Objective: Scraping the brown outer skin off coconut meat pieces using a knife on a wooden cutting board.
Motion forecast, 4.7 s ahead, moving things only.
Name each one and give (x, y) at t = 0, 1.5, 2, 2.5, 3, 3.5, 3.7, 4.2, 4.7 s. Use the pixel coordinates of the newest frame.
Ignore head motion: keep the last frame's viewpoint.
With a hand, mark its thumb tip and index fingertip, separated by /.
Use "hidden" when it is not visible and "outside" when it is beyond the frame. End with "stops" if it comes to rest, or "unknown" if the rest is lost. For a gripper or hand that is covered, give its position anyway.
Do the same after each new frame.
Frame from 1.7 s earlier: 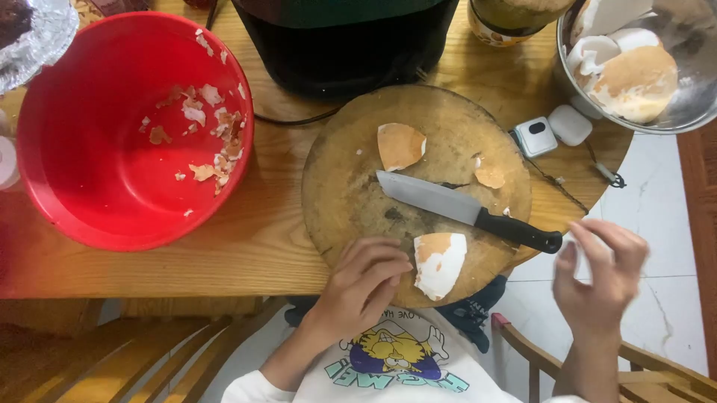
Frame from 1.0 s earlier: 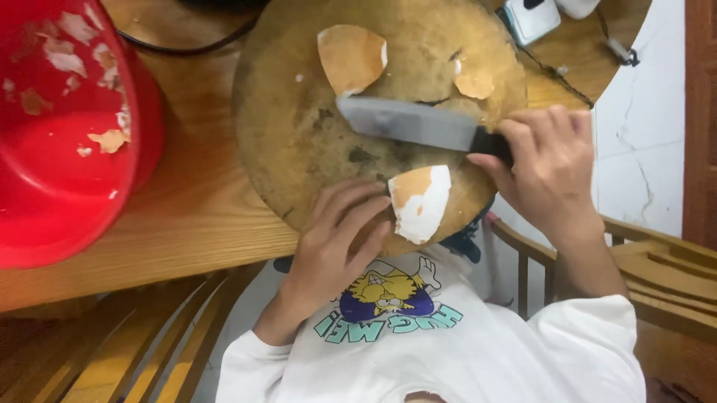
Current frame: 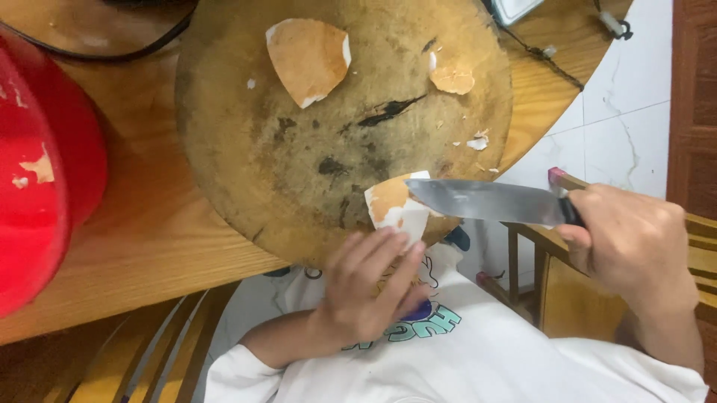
kitchen knife with black handle: (532, 206) (527, 215) (517, 209) (509, 205) (510, 202) (514, 200) (500, 199) (500, 201) (486, 203)
left hand: (430, 291)/(419, 250) (404, 232)/(411, 229) (403, 233)/(410, 229) (404, 232)/(411, 231) (406, 232)/(411, 229) (405, 229)/(414, 229) (412, 234)/(413, 231) (415, 238)/(415, 233) (415, 238)/(411, 239)
right hand: (566, 234)/(582, 221) (547, 246)/(606, 224) (534, 238)/(591, 212) (528, 234)/(585, 207) (527, 231)/(583, 204) (532, 224)/(576, 194) (518, 223)/(554, 182) (519, 230)/(574, 204) (500, 232)/(551, 194)

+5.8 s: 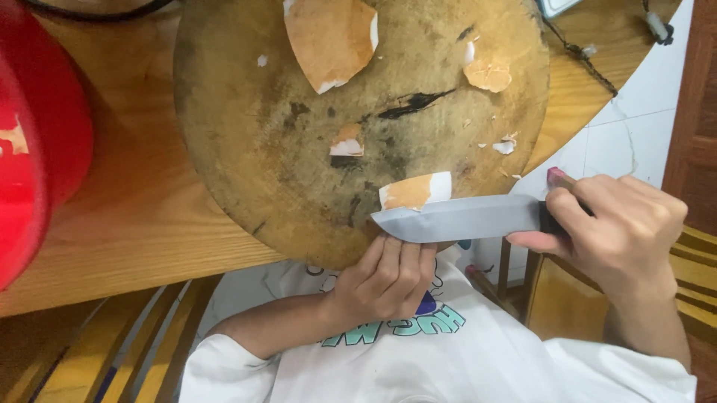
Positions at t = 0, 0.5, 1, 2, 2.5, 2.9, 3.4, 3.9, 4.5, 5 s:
kitchen knife with black handle: (502, 216) (469, 214) (488, 212) (483, 211) (479, 210) (491, 209) (476, 206) (483, 204) (483, 201) (485, 193)
left hand: (427, 247)/(429, 243) (425, 256)/(431, 239) (428, 248)/(429, 242) (424, 254)/(432, 237) (426, 246)/(432, 237) (425, 246)/(432, 238) (424, 248)/(432, 238) (426, 248)/(432, 238) (428, 238)/(431, 235) (431, 233)/(432, 232)
right hand: (511, 241)/(559, 198) (480, 241)/(540, 211) (500, 242)/(550, 202) (497, 234)/(545, 212) (489, 239)/(543, 210) (506, 234)/(555, 207) (486, 231)/(546, 204) (492, 228)/(550, 201) (494, 225)/(550, 198) (496, 218)/(560, 199)

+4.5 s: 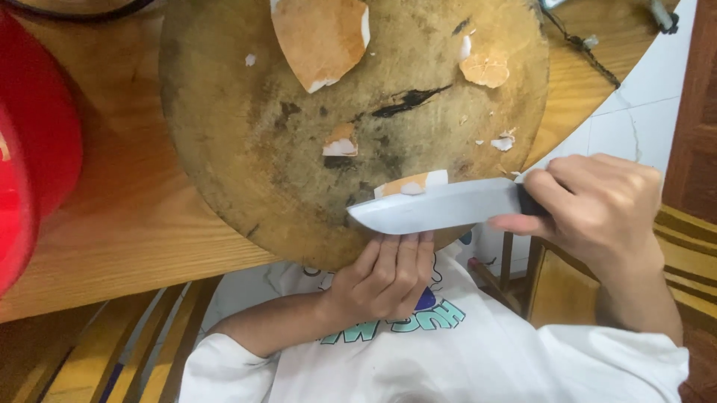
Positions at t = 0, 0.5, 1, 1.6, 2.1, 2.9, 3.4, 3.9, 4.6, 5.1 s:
kitchen knife with black handle: (479, 200) (481, 193) (519, 211) (512, 215) (509, 214) (504, 202) (505, 197) (487, 196) (497, 196) (484, 194)
right hand: (491, 225)/(548, 196) (493, 219)/(558, 198) (533, 239)/(592, 219) (523, 246)/(588, 225) (519, 246)/(582, 221) (514, 216)/(571, 192) (516, 216)/(554, 173) (500, 224)/(559, 183) (510, 212)/(561, 183) (497, 221)/(562, 188)

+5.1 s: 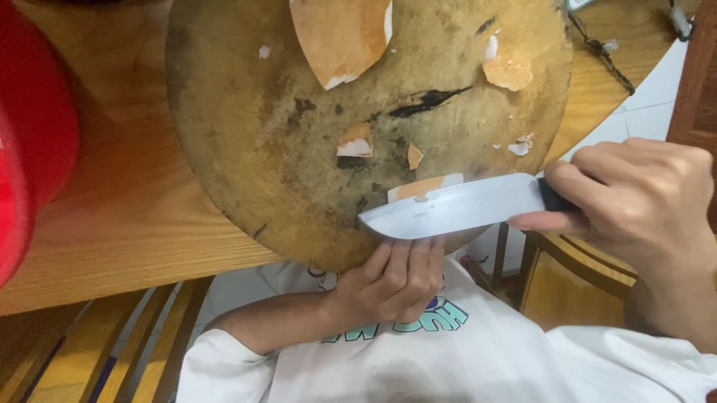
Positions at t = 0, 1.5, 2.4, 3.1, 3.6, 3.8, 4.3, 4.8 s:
kitchen knife with black handle: (500, 198) (488, 194) (493, 191) (476, 192) (491, 187) (474, 181) (550, 191) (469, 81)
left hand: (437, 252)/(442, 242) (437, 255)/(440, 244) (441, 255)/(443, 240) (435, 250)/(440, 238) (436, 245)/(442, 239) (433, 249)/(441, 240) (437, 236)/(440, 240) (438, 243)/(442, 245)
right hand: (514, 226)/(580, 195) (502, 212)/(580, 190) (504, 212)/(588, 189) (483, 220)/(548, 188) (501, 208)/(584, 188) (482, 202)/(547, 176) (570, 222)/(620, 202) (489, 103)/(517, 68)

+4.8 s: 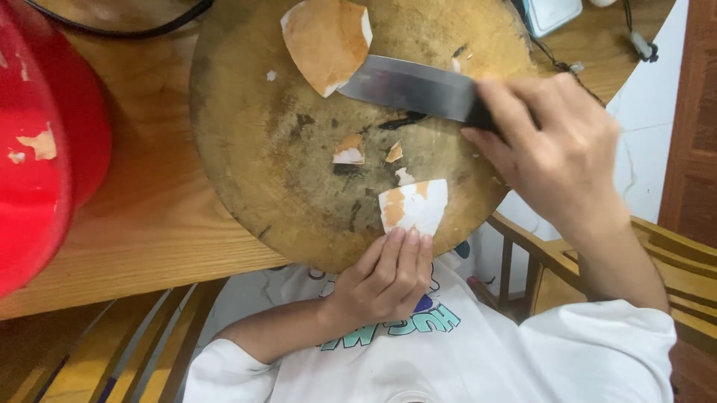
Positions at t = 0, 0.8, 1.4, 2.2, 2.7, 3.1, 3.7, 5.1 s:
kitchen knife with black handle: (443, 94) (433, 100) (435, 98) (551, 145) (570, 198) (535, 226) (481, 232) (455, 214)
partly peeled white coconut piece: (413, 207) (411, 212) (413, 209) (378, 201) (385, 206) (384, 214) (383, 220) (379, 218)
left hand: (427, 240)/(429, 240) (427, 243)/(426, 244) (439, 265)/(429, 245) (346, 228)/(352, 225) (401, 234)/(371, 184) (322, 218)/(393, 223) (373, 226)/(388, 216) (384, 219)/(398, 205)
right hand: (464, 113)/(484, 84) (428, 139)/(409, 172) (439, 120)/(467, 75) (592, 196)/(584, 164) (571, 236)/(565, 229) (545, 237)/(554, 220) (498, 240)/(522, 232) (465, 211)/(525, 209)

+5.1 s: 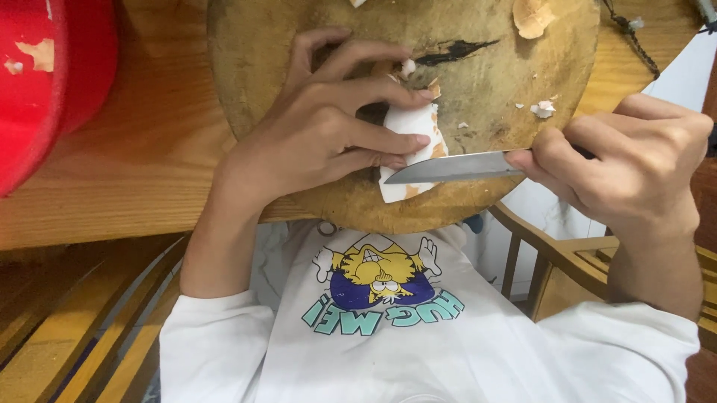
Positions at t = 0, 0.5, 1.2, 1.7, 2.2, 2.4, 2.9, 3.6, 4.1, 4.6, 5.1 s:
kitchen knife with black handle: (493, 163) (485, 158) (481, 144) (474, 149) (465, 151) (472, 150) (469, 155) (471, 157) (476, 161) stops
right hand: (507, 158)/(575, 162) (498, 142)/(564, 147) (483, 125)/(553, 119) (475, 128)/(547, 122) (466, 131)/(539, 124) (476, 124)/(547, 124) (473, 127)/(545, 134) (478, 139)/(542, 136) (485, 143)/(545, 142) (486, 150)/(551, 147) (480, 150)/(539, 145)

